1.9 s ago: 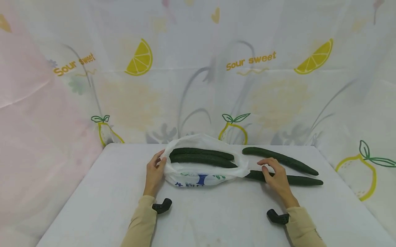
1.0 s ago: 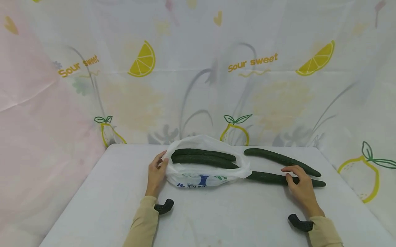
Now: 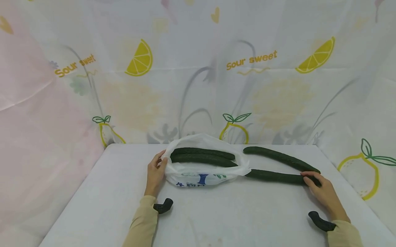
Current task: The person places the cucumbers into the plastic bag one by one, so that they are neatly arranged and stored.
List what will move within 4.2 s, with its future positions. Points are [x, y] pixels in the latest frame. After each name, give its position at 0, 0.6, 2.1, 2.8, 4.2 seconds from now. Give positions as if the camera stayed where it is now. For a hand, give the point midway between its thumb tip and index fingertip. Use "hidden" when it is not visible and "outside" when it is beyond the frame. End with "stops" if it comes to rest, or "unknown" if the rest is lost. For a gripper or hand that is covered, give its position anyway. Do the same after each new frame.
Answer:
long dark green cucumber: [283, 178] [282, 177] [285, 174] [281, 170] [268, 164]
right hand: [300, 175] [295, 178] [301, 176] [297, 174] [283, 166]

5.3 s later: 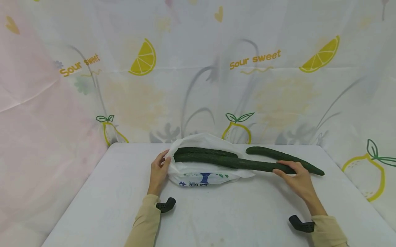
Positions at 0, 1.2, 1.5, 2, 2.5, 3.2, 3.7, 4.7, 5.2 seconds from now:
long dark green cucumber: [257, 165] [240, 169] [237, 168] [234, 168] [227, 166] [216, 162] [214, 163] [205, 163] [207, 165]
right hand: [273, 167] [255, 170] [252, 170] [249, 169] [242, 167] [232, 162] [230, 162] [218, 161] [224, 162]

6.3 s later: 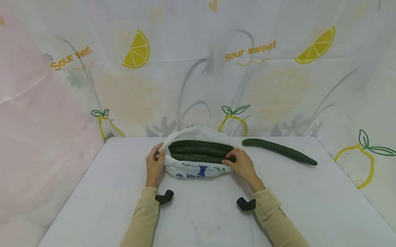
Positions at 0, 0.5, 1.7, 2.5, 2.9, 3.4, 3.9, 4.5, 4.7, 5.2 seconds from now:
right hand: [221, 161] [222, 160] [257, 146] [286, 146] [293, 152] stops

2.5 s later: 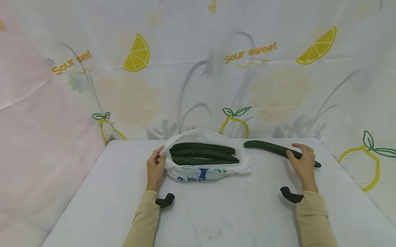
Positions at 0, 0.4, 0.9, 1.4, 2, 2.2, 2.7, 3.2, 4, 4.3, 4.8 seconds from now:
curved dark green cucumber: [284, 151] [284, 151] [284, 151] [284, 152] [284, 152] [284, 152] [285, 151] [286, 144] [279, 140] [275, 139] [267, 138]
right hand: [288, 148] [296, 154] [296, 156] [296, 156] [296, 157] [296, 157] [298, 156] [300, 152] [292, 148] [289, 146] [282, 143]

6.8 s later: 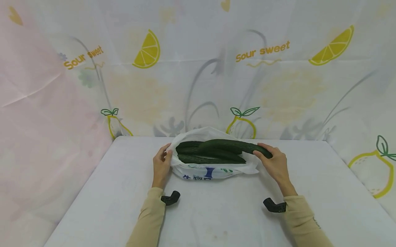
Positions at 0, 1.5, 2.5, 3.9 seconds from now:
curved dark green cucumber: [236, 145] [215, 148] [207, 147] [210, 145]
right hand: [254, 149] [232, 151] [224, 148] [242, 145]

